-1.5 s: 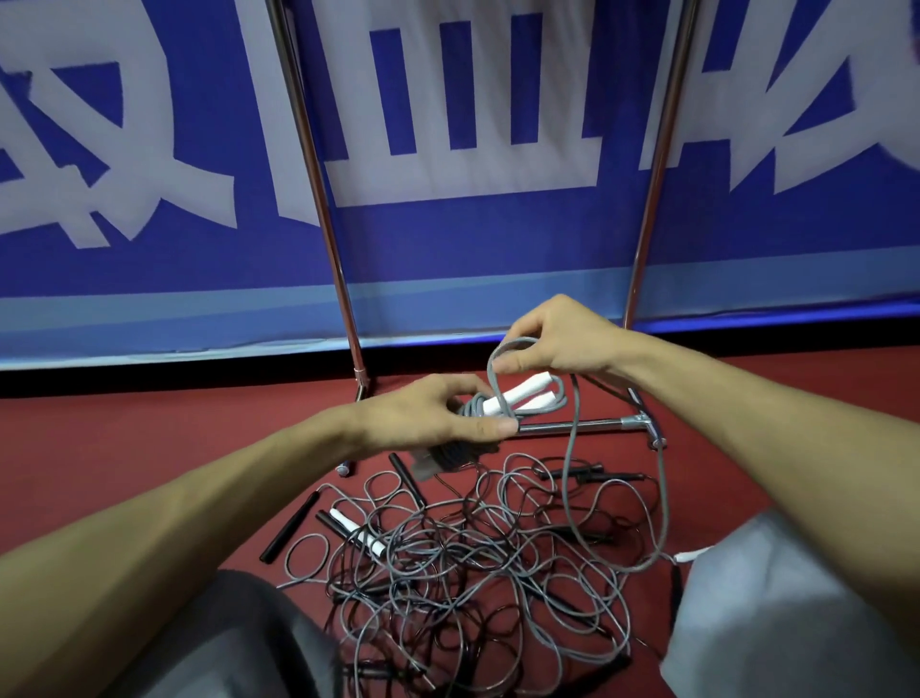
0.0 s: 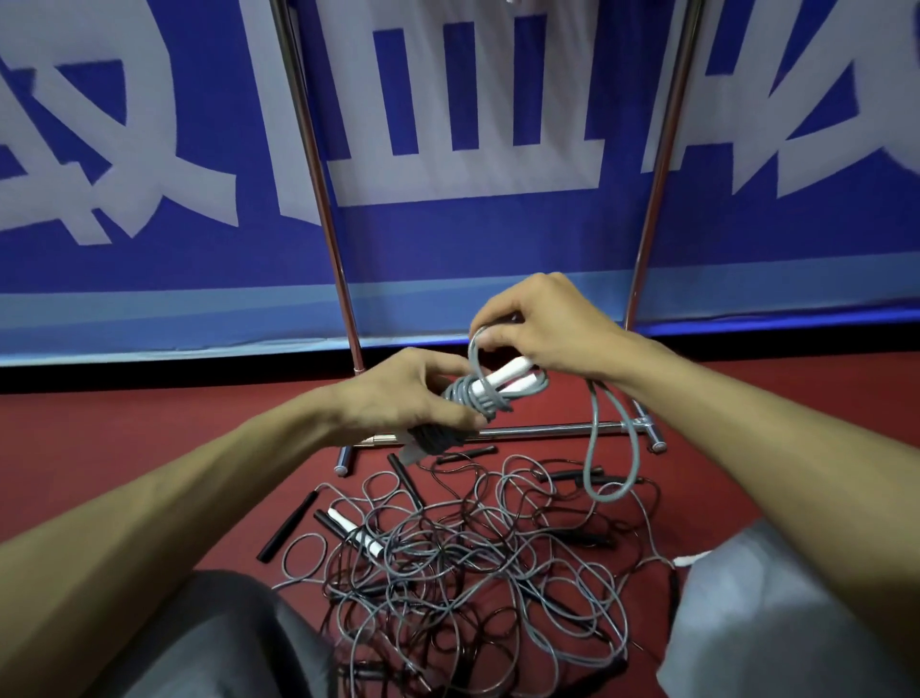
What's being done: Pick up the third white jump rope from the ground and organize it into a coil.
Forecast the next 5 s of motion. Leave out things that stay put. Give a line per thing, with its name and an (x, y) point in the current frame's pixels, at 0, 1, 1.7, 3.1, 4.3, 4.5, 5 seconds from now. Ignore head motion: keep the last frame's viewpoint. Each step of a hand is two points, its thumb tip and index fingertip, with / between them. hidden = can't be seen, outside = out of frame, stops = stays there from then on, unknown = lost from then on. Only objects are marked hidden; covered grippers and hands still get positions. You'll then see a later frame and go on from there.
white-handled gray jump rope: (471, 400) (394, 381) (451, 420) (418, 367) (435, 381) (432, 385) (434, 377)
left hand: (485, 427)/(497, 401) (414, 360)/(422, 343) (494, 412)/(477, 427) (432, 329)/(449, 348) (458, 330)/(465, 349) (461, 340)/(464, 358) (464, 345)/(462, 356)
right hand: (477, 336)/(471, 339) (460, 406)/(461, 396) (469, 355)/(501, 356) (468, 306)/(459, 308) (469, 320)/(488, 333) (467, 334)/(484, 306) (489, 284)/(487, 295)

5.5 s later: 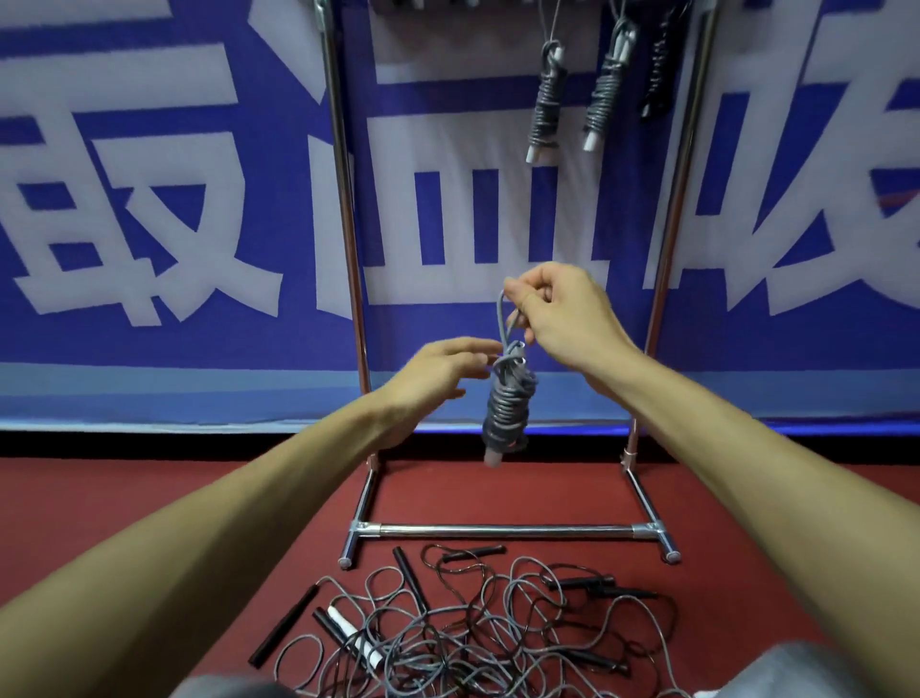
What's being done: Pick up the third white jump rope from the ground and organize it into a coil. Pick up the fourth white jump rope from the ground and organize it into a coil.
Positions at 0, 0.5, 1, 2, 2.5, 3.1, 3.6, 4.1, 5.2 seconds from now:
white-handled gray jump rope: (509, 400) (549, 288) (531, 162) (496, 128) (480, 123) stops
white-handled gray jump rope: (355, 636) (355, 636) (355, 636) (355, 636) (355, 636) (355, 636) (764, 681) (611, 579) (381, 416)
left hand: (488, 360)/(509, 358) (562, 171)/(571, 187) outside (483, 0)/outside (552, 176)/(562, 177) (653, 542)/(659, 549) (620, 656)/(632, 647) (564, 554)/(568, 549) (405, 406)/(404, 406)
right hand: (505, 275)/(507, 299) (560, 103)/(566, 120) outside outside (577, 183)/(565, 176) (717, 561)/(705, 568) outside/(704, 690) (614, 536)/(617, 535) (472, 481)/(471, 481)

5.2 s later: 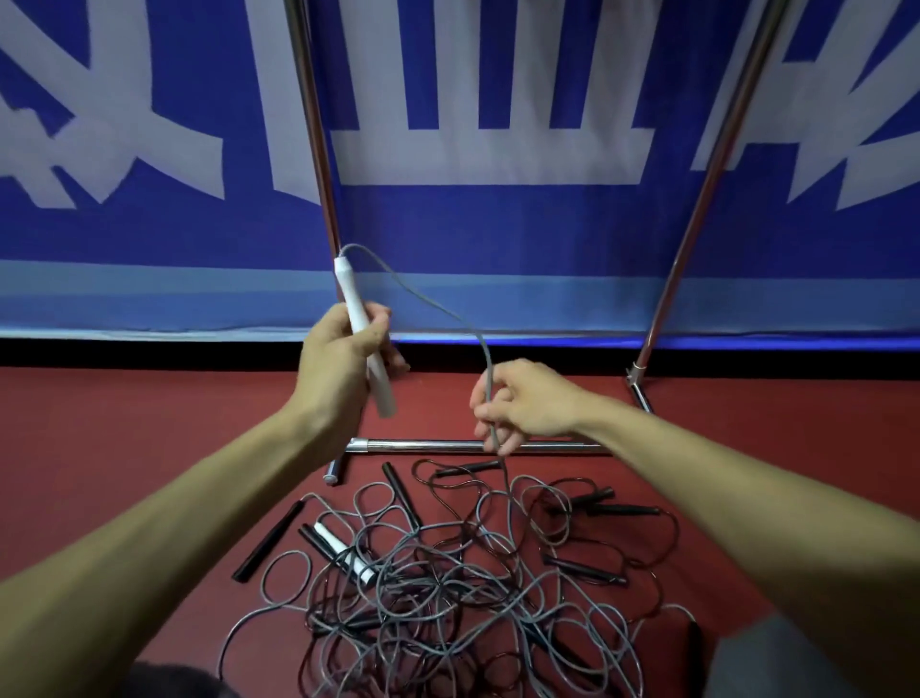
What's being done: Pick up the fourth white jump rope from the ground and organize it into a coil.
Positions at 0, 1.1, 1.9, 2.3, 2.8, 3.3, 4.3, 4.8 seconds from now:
white-handled gray jump rope: (361, 328) (403, 321) (525, 416) (462, 348) (401, 378) (535, 425) (399, 316) (489, 418)
left hand: (390, 317)/(388, 318) (395, 266)/(410, 275) (547, 429)/(553, 441) (468, 294)/(485, 298) (380, 310)/(409, 333) (568, 413)/(582, 413) (386, 259)/(401, 255) (509, 436)/(533, 425)
right hand: (477, 411)/(477, 412) (518, 427)/(466, 426) (558, 293)/(561, 297) (552, 388)/(517, 383) (499, 358)/(500, 358) (575, 294)/(578, 298) (467, 427)/(470, 445) (569, 260)/(550, 262)

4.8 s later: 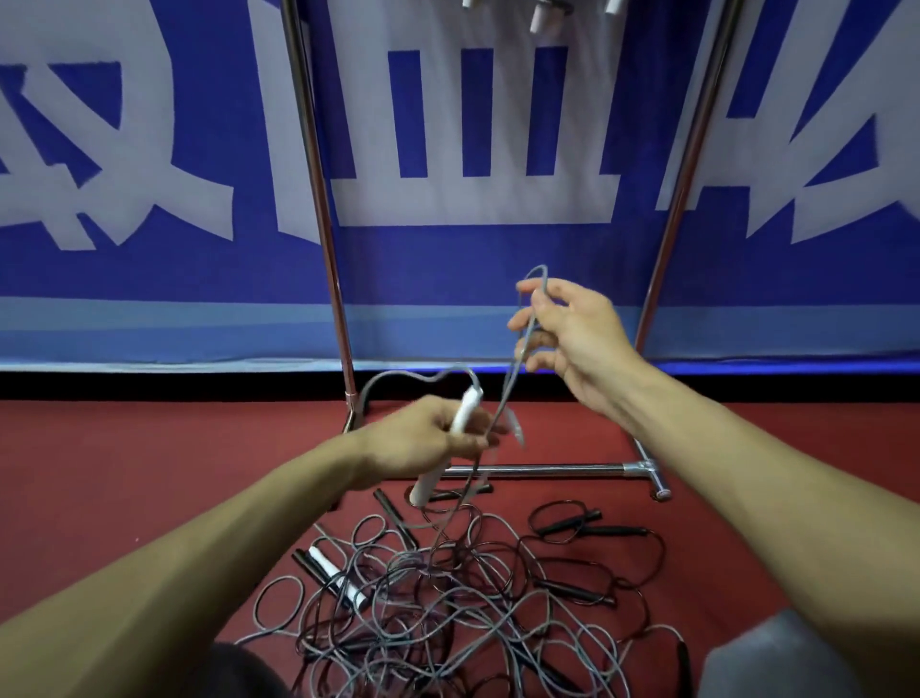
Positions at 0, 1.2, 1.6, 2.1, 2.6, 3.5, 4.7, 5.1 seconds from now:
white-handled gray jump rope: (460, 422) (394, 410) (451, 441) (438, 361) (408, 383) (443, 377) (464, 430) (406, 332)
left hand: (485, 445)/(507, 435) (429, 391)/(435, 384) (482, 457)/(480, 469) (453, 315)/(466, 320) (433, 342)/(443, 342) (457, 330)/(472, 334) (488, 402)/(499, 408) (402, 280)/(416, 280)
right hand: (532, 288)/(517, 290) (465, 364)/(460, 362) (524, 298)/(518, 298) (509, 411)/(469, 403) (474, 371)/(469, 369) (503, 395)/(478, 377) (545, 297)/(533, 304) (510, 438)/(456, 429)

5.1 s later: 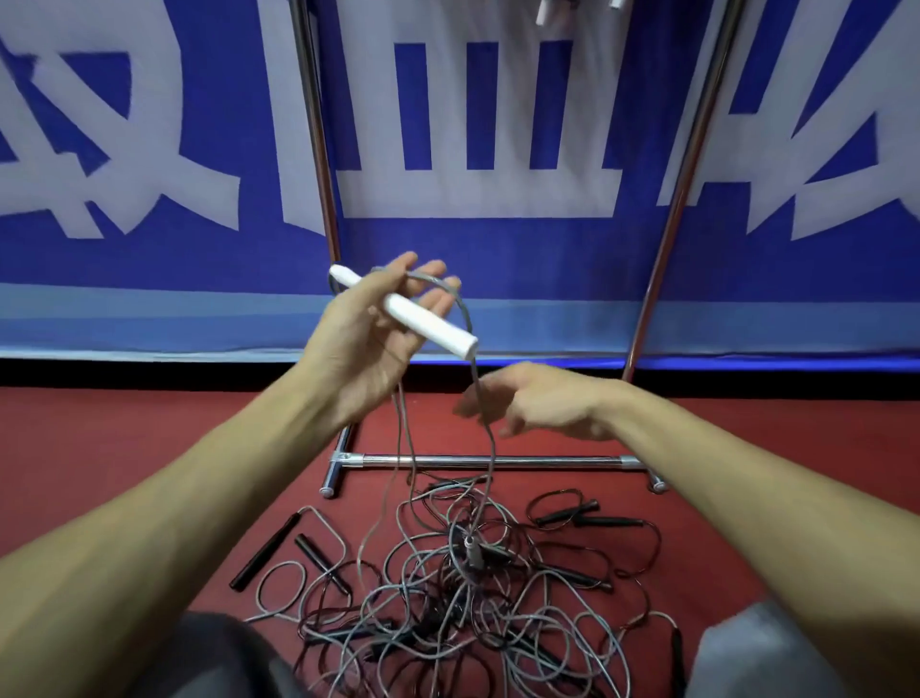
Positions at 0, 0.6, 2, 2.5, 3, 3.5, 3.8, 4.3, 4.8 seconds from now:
white-handled gray jump rope: (411, 315) (421, 395) (464, 400) (470, 395) (463, 360) (482, 357) (470, 324) (412, 283) (351, 293)
left hand: (408, 265)/(422, 264) (455, 369)/(464, 368) (471, 392)/(475, 400) (463, 413)/(455, 423) (439, 372)/(427, 370) (477, 400)/(463, 393) (464, 346)/(443, 378) (430, 307)/(425, 328) (375, 300)/(375, 323)
right hand: (511, 421)/(458, 413) (491, 315)/(488, 327) (497, 343)/(500, 359) (497, 349)/(506, 326) (473, 316)/(492, 376) (523, 312)/(525, 325) (529, 266)/(518, 319) (456, 409)/(465, 422) (470, 451)/(472, 451)

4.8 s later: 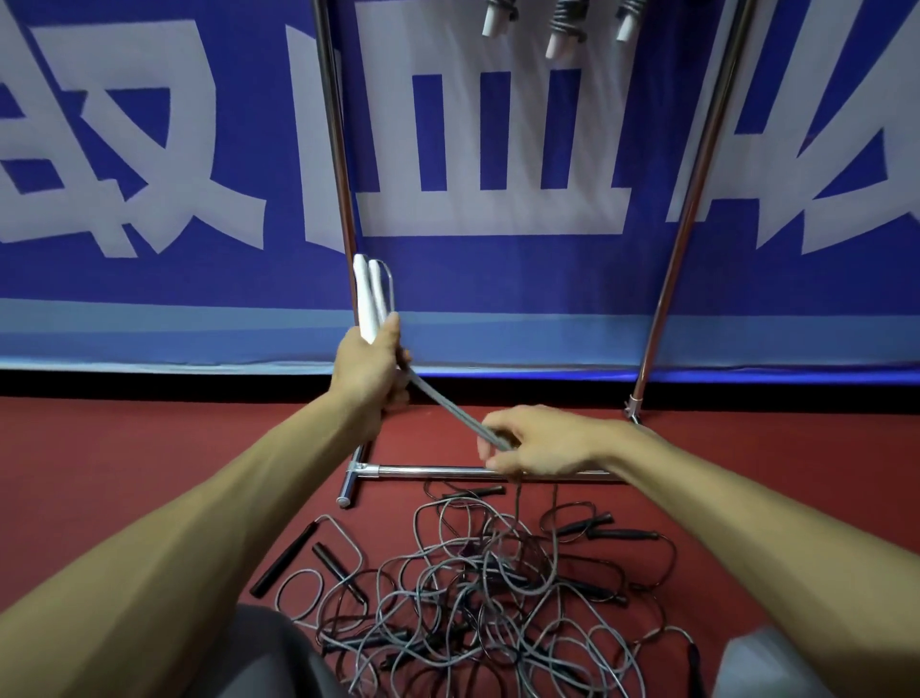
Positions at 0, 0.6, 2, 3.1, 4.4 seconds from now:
white-handled gray jump rope: (374, 309) (501, 404) (459, 417) (525, 395) (505, 475)
left hand: (395, 316)/(395, 337) (489, 395)/(445, 429) (431, 400)/(417, 416) (482, 412)/(494, 386) (450, 504)/(482, 482)
right hand: (485, 460)/(487, 460) (508, 384)/(529, 380) (487, 456)/(480, 454) (536, 333)/(536, 381) (507, 397)/(506, 395)

